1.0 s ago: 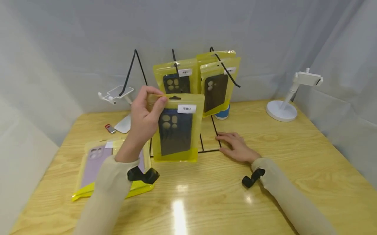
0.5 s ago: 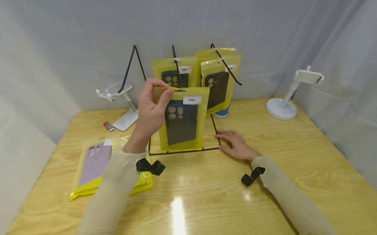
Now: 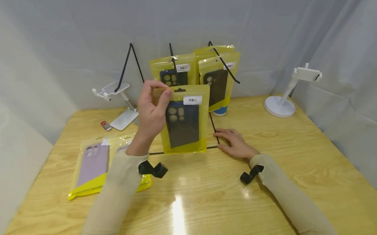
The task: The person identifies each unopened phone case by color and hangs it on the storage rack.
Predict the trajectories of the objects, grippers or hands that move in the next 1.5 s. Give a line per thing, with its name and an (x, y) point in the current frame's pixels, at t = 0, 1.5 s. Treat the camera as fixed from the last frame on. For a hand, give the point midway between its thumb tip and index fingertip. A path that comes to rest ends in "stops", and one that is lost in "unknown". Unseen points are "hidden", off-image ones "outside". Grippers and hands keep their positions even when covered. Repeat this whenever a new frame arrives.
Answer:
dark blue phone case in yellow pouch: (184, 120) (177, 99)
left hand: (165, 89) (166, 73)

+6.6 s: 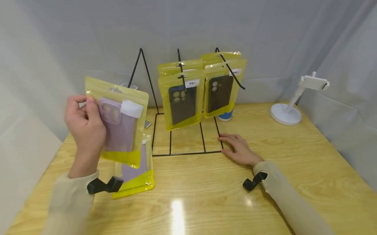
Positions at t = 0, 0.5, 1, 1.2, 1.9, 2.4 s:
purple phone case in yellow pouch: (117, 123) (122, 125) (124, 124) (127, 121) (129, 106) hidden
left hand: (92, 100) (99, 100) (101, 98) (104, 97) (107, 83) unknown

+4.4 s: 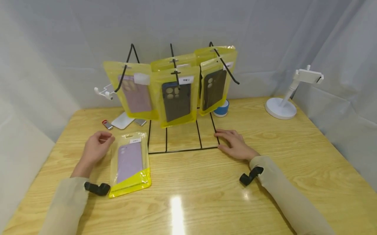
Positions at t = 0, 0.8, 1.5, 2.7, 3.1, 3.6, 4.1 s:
purple phone case in yellow pouch: (130, 163) (128, 163) (102, 146) (119, 129) (122, 125) (128, 109) hidden
left hand: (111, 136) (104, 137) (71, 117) (82, 96) (87, 92) (93, 83) unknown

